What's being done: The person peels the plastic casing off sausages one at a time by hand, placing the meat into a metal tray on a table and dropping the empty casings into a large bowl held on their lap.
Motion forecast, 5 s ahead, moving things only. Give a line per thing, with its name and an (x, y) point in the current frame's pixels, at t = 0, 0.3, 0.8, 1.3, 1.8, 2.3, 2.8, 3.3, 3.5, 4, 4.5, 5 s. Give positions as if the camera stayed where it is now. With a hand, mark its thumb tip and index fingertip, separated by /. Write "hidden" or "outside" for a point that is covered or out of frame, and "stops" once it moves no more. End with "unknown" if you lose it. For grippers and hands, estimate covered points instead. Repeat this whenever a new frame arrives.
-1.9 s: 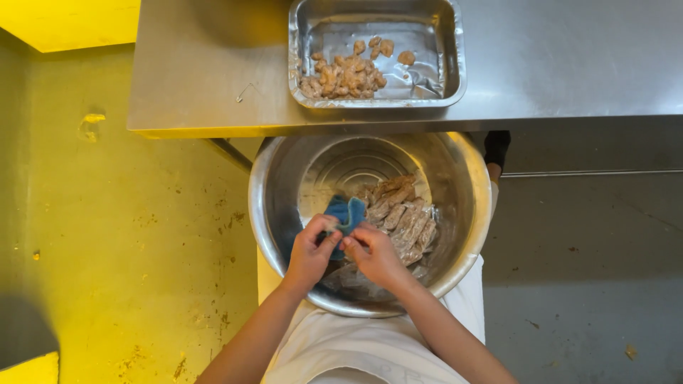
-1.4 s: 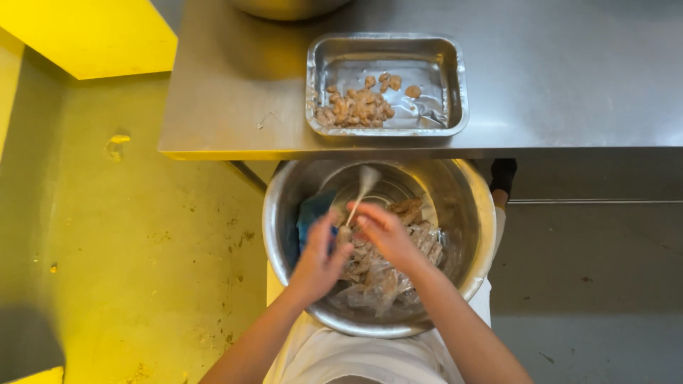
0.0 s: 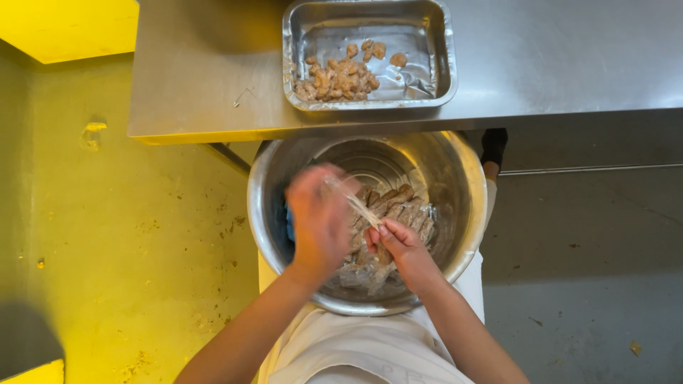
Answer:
blue cloth: (290, 222) (290, 222) (290, 222) (290, 222) (290, 222) (290, 222) (290, 222) (327, 218) (336, 217) (332, 222) stops
sausage in plastic casing: (382, 245) (372, 238) (471, 232) (366, 224) (368, 238) (374, 247) (373, 249) (370, 257) (354, 243) (357, 227) hidden hidden
left hand: (345, 191)/(339, 173) (373, 234)/(370, 222) (339, 85)/(329, 100) (367, 222)/(375, 225) (368, 224)/(371, 220) (367, 251)/(367, 248) (363, 252)/(364, 248) (338, 231)/(336, 225) (356, 234)/(348, 236) (362, 245)/(351, 208) (345, 184)/(347, 167) (384, 194)/(396, 199)
right hand: (380, 226)/(374, 240) (374, 241)/(371, 249) (475, 236)/(459, 246) (361, 217)/(363, 216) (366, 238)/(364, 233) (376, 247)/(378, 237) (378, 254)/(374, 250) (370, 241)/(363, 242) (355, 246)/(350, 249) (366, 212)/(356, 201) (385, 221)/(388, 219) (391, 210)/(382, 197)

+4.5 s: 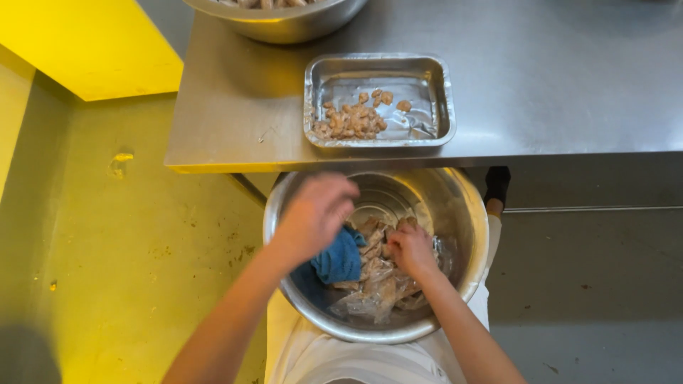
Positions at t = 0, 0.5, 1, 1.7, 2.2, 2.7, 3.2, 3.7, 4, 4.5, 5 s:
blue cloth: (338, 256) (338, 256) (338, 256) (338, 256) (338, 256) (338, 256) (338, 256) (338, 256) (338, 256) (329, 239) (355, 245)
sausage in plastic casing: hidden (386, 241) (381, 274) (396, 264) (435, 247) (368, 229) (382, 257) (380, 274) (375, 283) (386, 288) (370, 272)
left hand: (352, 209)/(354, 194) (388, 219)/(398, 224) (352, 203)/(360, 217) (393, 269)/(386, 265) (325, 162)/(337, 125) (370, 241)/(377, 251) (375, 257)/(375, 248) (376, 276)/(375, 273) (372, 286)/(373, 281) (367, 239)/(368, 229) (365, 252)/(367, 242)
right hand: (389, 248)/(392, 246) (394, 235)/(386, 223) (384, 264)/(375, 267) (399, 267)/(398, 278) (434, 251)/(428, 254) (387, 231)/(384, 231) (384, 266)/(384, 263) (383, 274)/(386, 267) (377, 287)/(376, 280) (388, 271)/(381, 271) (375, 268)/(368, 274)

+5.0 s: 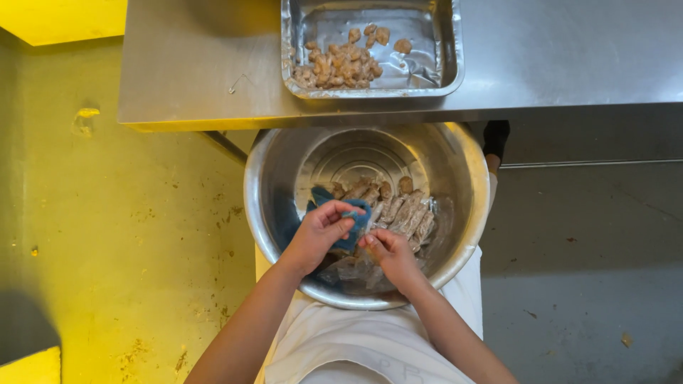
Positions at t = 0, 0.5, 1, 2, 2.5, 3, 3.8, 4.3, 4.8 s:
blue cloth: (346, 221) (333, 211) (322, 218) stops
sausage in plastic casing: (363, 239) (346, 247) hidden hidden hidden hidden hidden hidden hidden
sausage in plastic casing: hidden hidden hidden (383, 253) (382, 231) (470, 218) (409, 237) (390, 228) (355, 228)
left hand: (357, 219)/(359, 208) (335, 216)/(341, 223) (320, 151)/(319, 136) (355, 175)/(365, 190) (384, 235)/(389, 223) (334, 86)/(327, 83) (301, 145)/(322, 118) (323, 187)/(331, 167) (355, 208)/(358, 214)
right hand: (368, 234)/(361, 241) (352, 251)/(347, 259) (377, 217)/(383, 202) (388, 236)/(378, 241) (377, 234)/(384, 246) (475, 221)/(455, 226) (409, 237)/(401, 235) (387, 227)/(386, 234) (364, 218)/(363, 216)

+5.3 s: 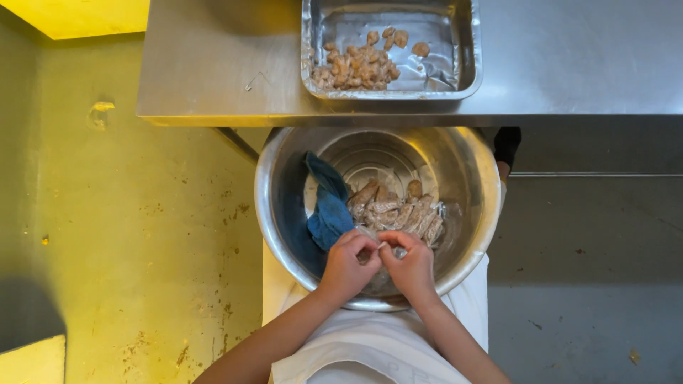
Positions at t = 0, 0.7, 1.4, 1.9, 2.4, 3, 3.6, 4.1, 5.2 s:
blue cloth: (329, 209) (329, 209) (349, 237) (345, 230) (322, 206) stops
sausage in plastic casing: (379, 247) (373, 258) (357, 236) (355, 242) (352, 231) hidden hidden hidden hidden
sausage in plastic casing: hidden hidden hidden hidden hidden (396, 193) (384, 253) (384, 229) (370, 202)
left hand: (377, 252)/(377, 249) (369, 231)/(371, 225) (355, 230)/(353, 232) (355, 233)/(353, 233) (352, 241)/(361, 223) (397, 193)/(399, 199) (345, 155)/(355, 173) (378, 238)/(379, 231) (370, 217)/(375, 226)
right hand: (382, 246)/(380, 238) (375, 247)/(367, 243) (357, 238)/(354, 242) (355, 245)/(355, 249) (384, 198)/(391, 189) (407, 181)/(398, 186) (386, 236)/(377, 241) (384, 233)/(381, 240) (391, 194)/(384, 196)

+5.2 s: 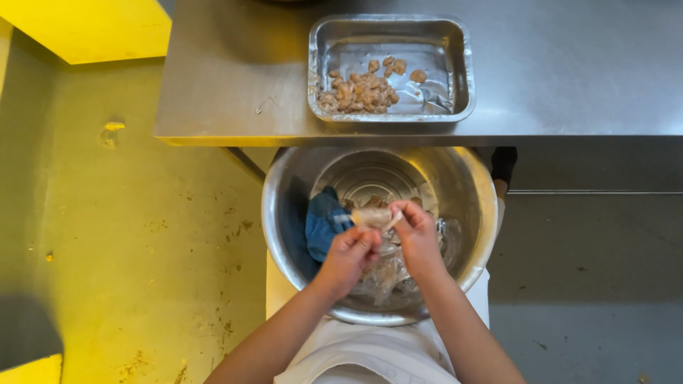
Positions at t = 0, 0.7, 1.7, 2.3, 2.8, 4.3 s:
blue cloth: (324, 222) (324, 222) (324, 222) (357, 235) (327, 240) (322, 217)
sausage in plastic casing: (372, 218) (379, 254) (382, 256) (384, 256) (348, 233) hidden
left hand: (372, 232)/(377, 241) (376, 258)/(376, 253) (378, 257)/(380, 254) (375, 255)/(372, 221) (317, 222)/(305, 194) (390, 242)/(405, 226)
right hand: (392, 209)/(385, 212) (383, 256)/(380, 254) (381, 261)/(374, 258) (382, 243)/(377, 244) (348, 232)/(343, 236) (391, 234)/(383, 240)

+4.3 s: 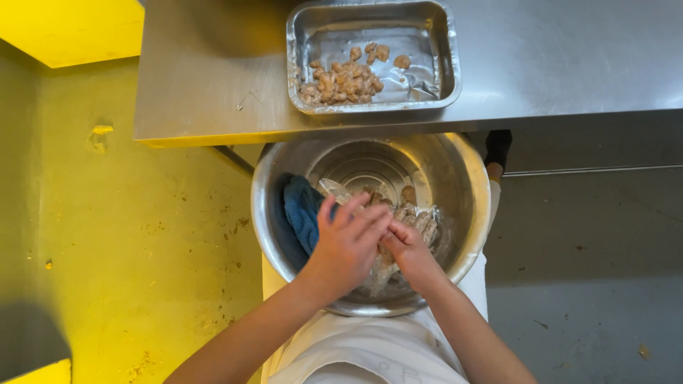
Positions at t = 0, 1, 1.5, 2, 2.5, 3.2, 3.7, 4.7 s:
blue cloth: (302, 211) (302, 211) (302, 211) (302, 211) (302, 211) (336, 217) (324, 229) (327, 221)
sausage in plastic casing: (384, 247) (401, 218) (364, 240) (376, 248) (368, 260) (378, 251) (341, 226) hidden
left hand: (376, 235)/(391, 218) (339, 199)/(334, 157) (365, 214)/(371, 219) (369, 252)/(372, 249) (366, 262)/(367, 256) (364, 237)/(361, 221) (307, 207)/(307, 195) (364, 255)/(366, 250)
right hand: (379, 226)/(372, 233) (400, 225)/(398, 224) (373, 227)/(371, 223) (376, 250)/(375, 248) (369, 262)/(371, 255) (379, 237)/(375, 237) (341, 226)/(334, 232) (371, 215)/(372, 210)

